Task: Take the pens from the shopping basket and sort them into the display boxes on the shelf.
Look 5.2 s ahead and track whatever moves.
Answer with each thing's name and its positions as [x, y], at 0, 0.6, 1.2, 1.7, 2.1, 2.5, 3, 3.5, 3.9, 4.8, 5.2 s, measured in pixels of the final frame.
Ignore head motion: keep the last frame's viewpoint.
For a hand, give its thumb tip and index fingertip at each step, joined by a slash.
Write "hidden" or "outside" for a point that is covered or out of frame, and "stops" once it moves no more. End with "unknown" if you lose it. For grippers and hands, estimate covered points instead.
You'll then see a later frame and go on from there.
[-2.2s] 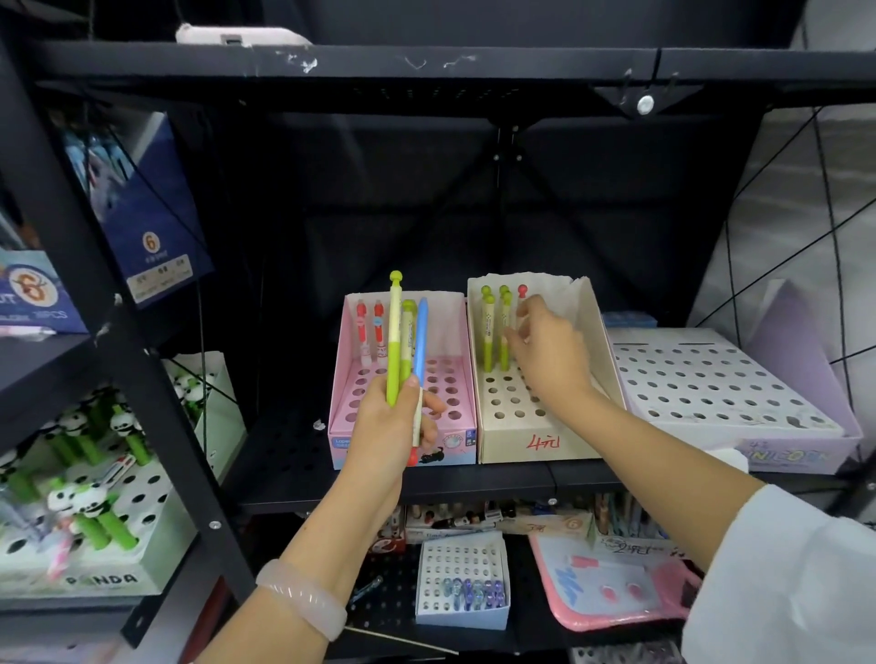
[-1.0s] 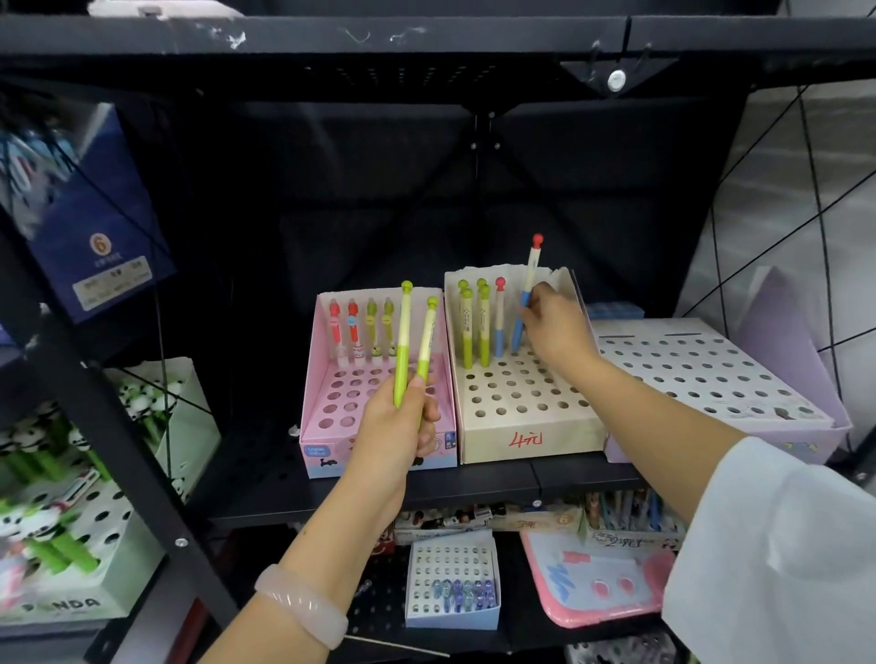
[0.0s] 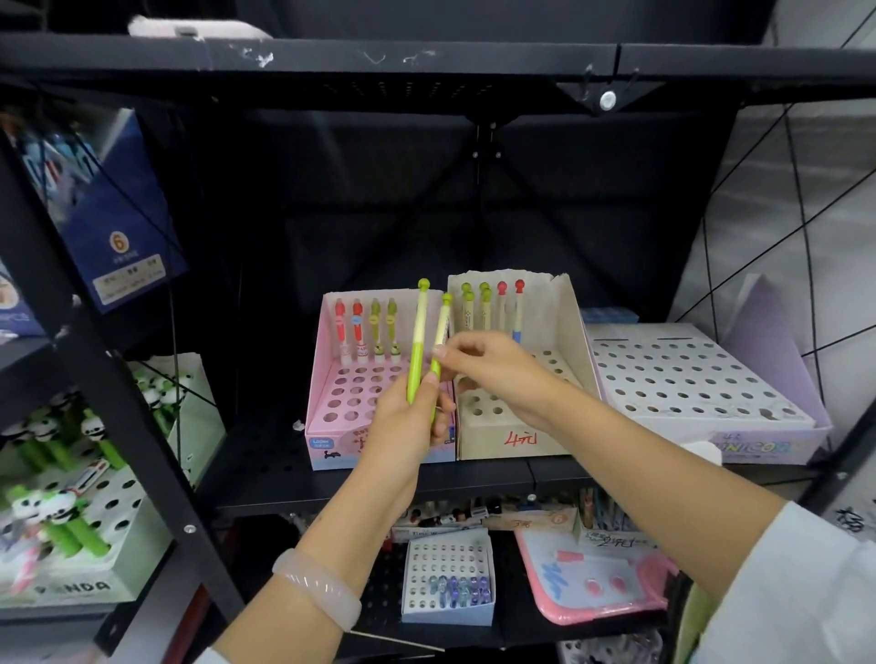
green and cream pen: [441, 337] [482, 315] [469, 340] stops
green and cream pen: [419, 340] [382, 340] [390, 342] [501, 308] [501, 313] [489, 333] stops
light blue unicorn pen: hidden hidden hidden hidden hidden hidden hidden hidden hidden outside [796, 622]
blue and cream pen with red top: hidden hidden hidden hidden hidden hidden hidden hidden hidden [796, 634] [738, 517]
red and light blue pen: hidden hidden hidden hidden hidden hidden hidden hidden hidden outside [663, 637]
left hand: [431, 370]/[450, 372] [383, 375]/[401, 395] [397, 384]/[404, 382] [406, 376]/[406, 335] [390, 383]/[391, 342] [398, 394]/[402, 352] [622, 523]/[622, 476] outside/[743, 656] outside [811, 633]/[761, 607] [745, 535]/[700, 532]
right hand: [431, 347]/[428, 366] [477, 304]/[485, 312] [467, 326]/[476, 325] [493, 294]/[489, 306] [490, 309]/[490, 316] [480, 355]/[487, 359] [658, 528]/[639, 487] outside outside [826, 643]/[792, 596] outside

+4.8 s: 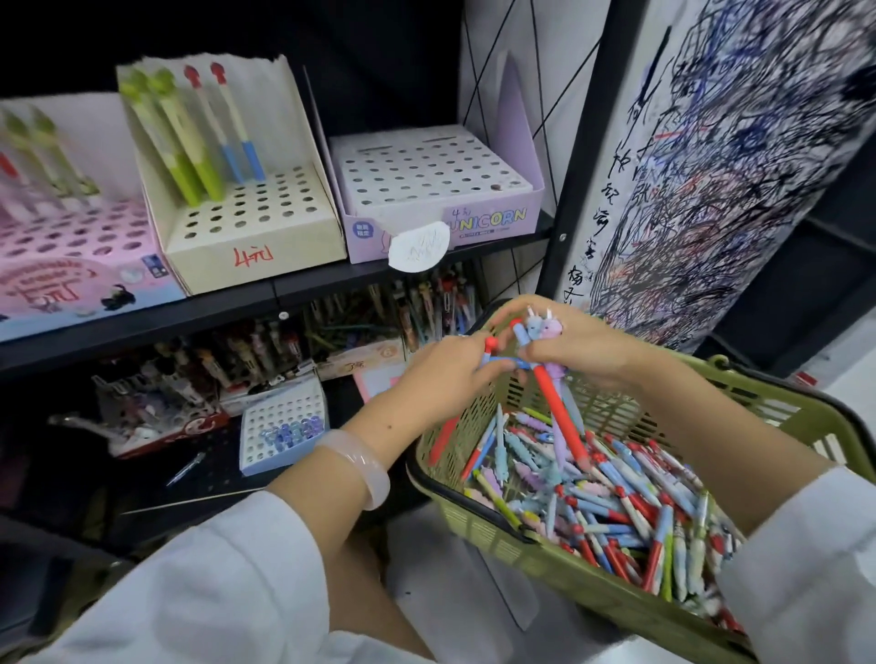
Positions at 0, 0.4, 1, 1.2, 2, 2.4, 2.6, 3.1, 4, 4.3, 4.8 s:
purple unicorn pen: [554, 376] [581, 262] [356, 286] [308, 273] [28, 264] outside outside outside [326, 41] [314, 51] [317, 103]
light blue unicorn pen: [561, 386] [488, 347] [360, 279] hidden hidden hidden outside outside [194, 102] [201, 98] [207, 109]
blue and cream pen with red top: [504, 360] [457, 279] [340, 281] [333, 283] [154, 287] [87, 261] [43, 239] outside [199, 137] [201, 132] [208, 142]
red and light blue pen: [550, 393] [568, 266] [365, 315] [325, 305] [157, 333] hidden hidden hidden hidden hidden hidden
red and light blue pen: [453, 420] [402, 394] [323, 387] [263, 372] [128, 293] [65, 271] [30, 256] outside [184, 150] [189, 146] [194, 155]
left hand: [512, 355]/[489, 352] [458, 291]/[435, 303] [351, 279]/[361, 317] [267, 262]/[298, 303] [128, 232]/[176, 233] [113, 253]/[128, 267] [80, 239]/[104, 261] outside [221, 145]/[225, 133] [223, 140]/[223, 124] [229, 149]/[232, 137]
right hand: [522, 359]/[496, 331] [575, 224]/[581, 193] [346, 233]/[348, 212] [317, 216]/[312, 194] [94, 224]/[79, 192] [11, 167]/[28, 168] [58, 190]/[66, 195] outside [349, 24]/[367, 32] [334, 50]/[346, 49] [337, 116]/[346, 121]

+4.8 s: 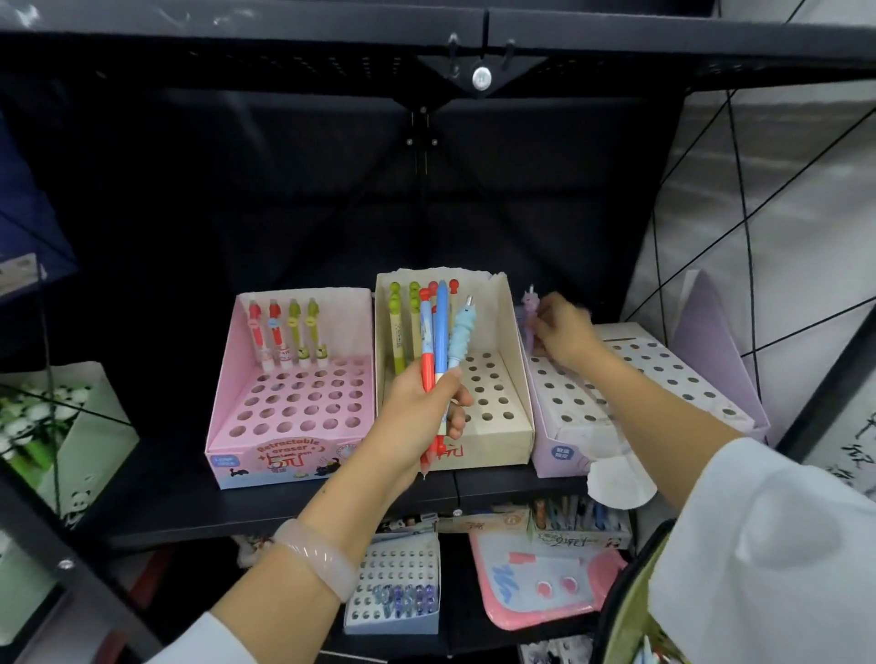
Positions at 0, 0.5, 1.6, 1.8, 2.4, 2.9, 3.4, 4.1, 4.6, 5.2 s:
light blue unicorn pen: [460, 345] [485, 339] [603, 302] [589, 312] [603, 294] [572, 312] stops
blue and cream pen with red top: [441, 356] [465, 354] [481, 354] [482, 356] [481, 358] [482, 358] [476, 360] [458, 308] [449, 311] [433, 331]
red and light blue pen: hidden hidden [497, 346] [499, 348] [493, 349] [491, 346] [486, 352] [366, 369] [266, 386] [241, 387]
red and light blue pen: [427, 366] [452, 363] [458, 365] [458, 365] [457, 368] [457, 368] [449, 366] [390, 365] [344, 380] [340, 379]
left hand: [456, 364]/[462, 354] [483, 358]/[490, 354] [480, 360]/[495, 359] [480, 360]/[495, 362] [482, 365]/[494, 366] [483, 365]/[495, 366] [475, 358]/[491, 367] [423, 366]/[434, 368] [364, 366]/[378, 368] [356, 364]/[365, 358]
right hand: [530, 314]/[535, 317] [477, 323]/[475, 339] [605, 282]/[609, 281] [585, 306]/[591, 306] [611, 272]/[609, 267] [570, 306]/[572, 302] [509, 331]/[493, 308] [438, 335]/[430, 337] [449, 304]/[450, 314] [431, 313]/[438, 316]

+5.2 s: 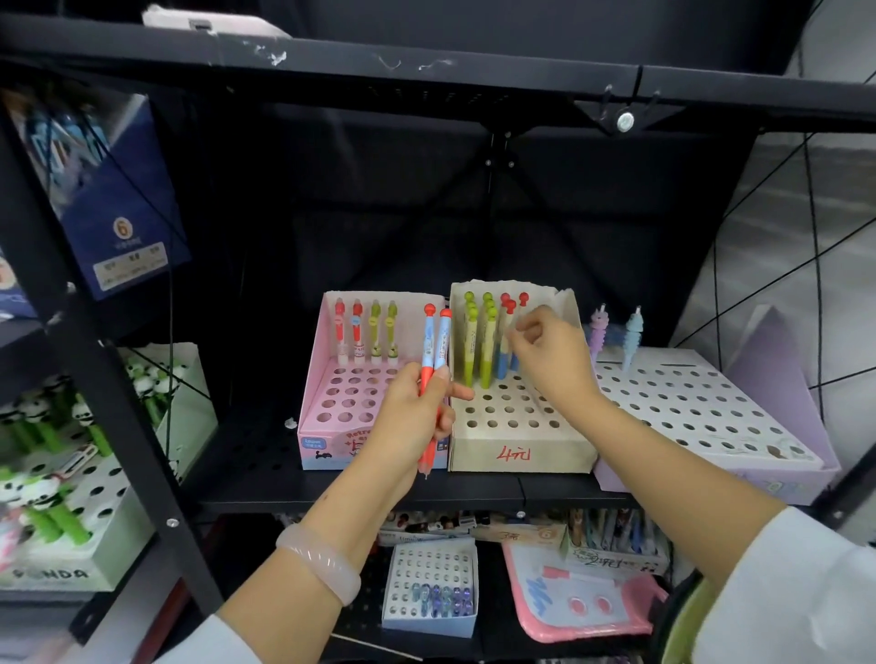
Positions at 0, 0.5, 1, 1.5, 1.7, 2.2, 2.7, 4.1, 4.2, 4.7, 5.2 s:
red and light blue pen: [439, 367] [563, 297] [541, 331] [533, 328] stops
red and light blue pen: [426, 376] [440, 358] [455, 364] [494, 342] [556, 305] [560, 314] [548, 328] stops
left hand: [444, 363]/[453, 359] [448, 357]/[467, 362] [454, 375]/[465, 374] [492, 365]/[500, 354] [476, 369]/[473, 336] [464, 382]/[466, 348] [466, 380]/[472, 347] outside outside outside outside
right hand: [507, 323]/[512, 326] [577, 269]/[568, 284] [551, 321]/[552, 339] [489, 332]/[486, 349] [565, 283]/[560, 292] [560, 297]/[570, 303] [566, 297]/[566, 287] outside outside outside outside/[730, 655]

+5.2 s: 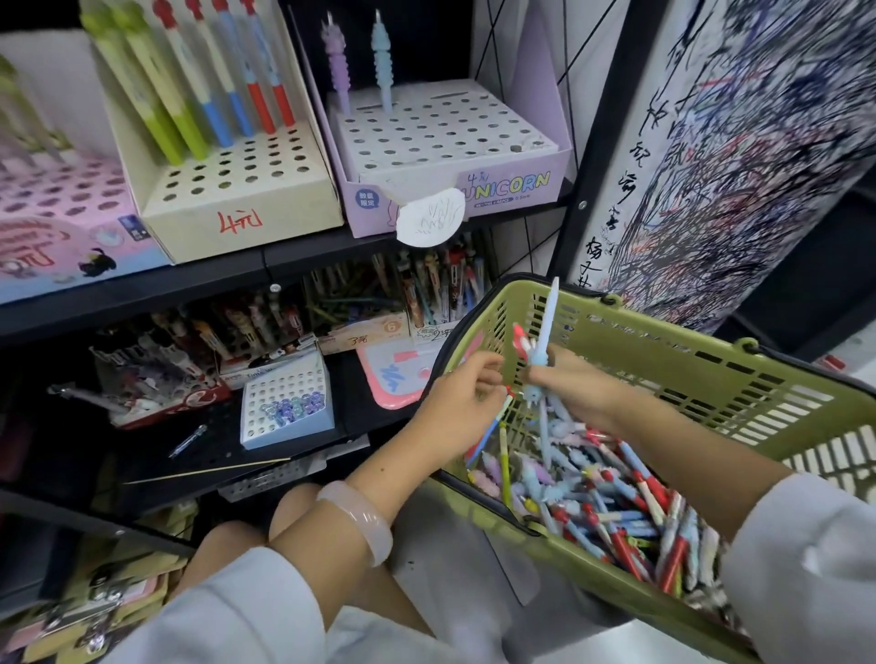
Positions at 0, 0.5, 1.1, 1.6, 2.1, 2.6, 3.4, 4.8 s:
light blue unicorn pen: [543, 340] [501, 258] [353, 243] [241, 212] [176, 109] outside [406, 40] [398, 58]
light blue unicorn pen: [543, 424] [443, 369] [252, 261] [191, 262] [93, 226] [193, 112] [220, 117] [113, 128]
white pen with coral pink cap: [521, 342] [485, 247] [247, 180] [210, 191] [65, 128] [184, 21] [233, 50] [154, 61]
left hand: [501, 382]/[510, 353] [504, 336]/[507, 319] [290, 264]/[278, 285] [229, 259]/[244, 279] [126, 201]/[155, 230] [220, 101]/[233, 107] [246, 95]/[254, 89] [142, 95]/[162, 89]
right hand: [510, 378]/[510, 353] [457, 290]/[464, 273] [360, 276]/[349, 234] [229, 210]/[239, 182] [188, 49]/[191, 68] outside [408, 25]/[423, 36] [159, 16]/[137, 26]

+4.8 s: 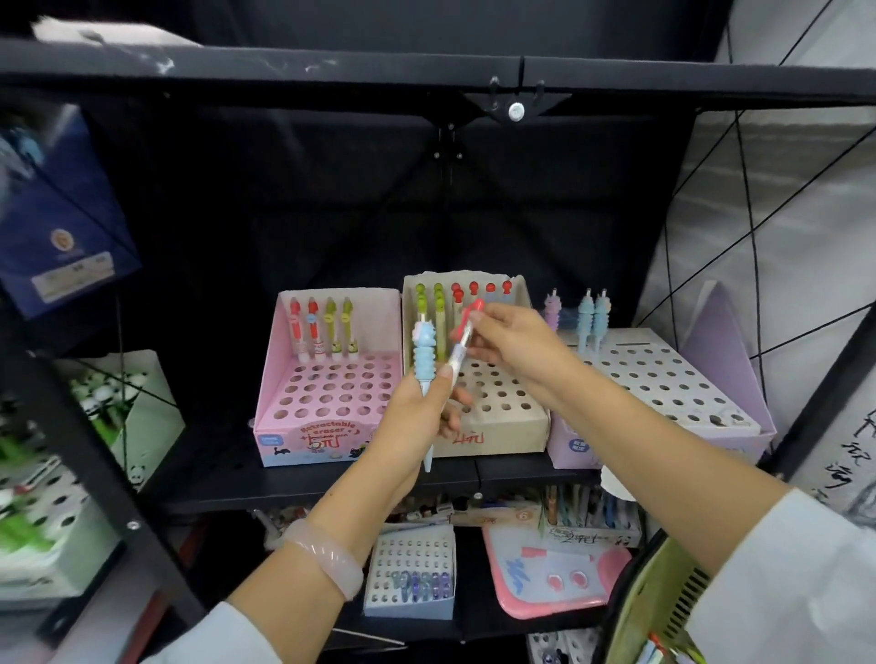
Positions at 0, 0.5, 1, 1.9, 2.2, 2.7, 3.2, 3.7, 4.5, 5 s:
light blue unicorn pen: [424, 379] [291, 367] [202, 387] [234, 366] [334, 362] [627, 306] [636, 304] [616, 324] [646, 362] [646, 362]
white pen with coral pink cap: [463, 342] [324, 318] [296, 314] [292, 343] [292, 343] [292, 343] [292, 343] [292, 343] hidden hidden
left hand: [449, 362]/[462, 360] [313, 348]/[320, 343] [211, 374]/[223, 380] [239, 362]/[262, 364] [336, 344]/[357, 348] [530, 369]/[536, 348] [534, 367]/[542, 348] [534, 370]/[543, 350] [697, 610]/[712, 590] [687, 660]/[705, 648]
right hand: [469, 312]/[454, 316] [323, 280]/[325, 293] [295, 285]/[302, 284] [270, 326]/[268, 341] [337, 318]/[325, 327] [634, 266]/[642, 281] [635, 273]/[651, 282] [611, 322]/[620, 324] outside outside

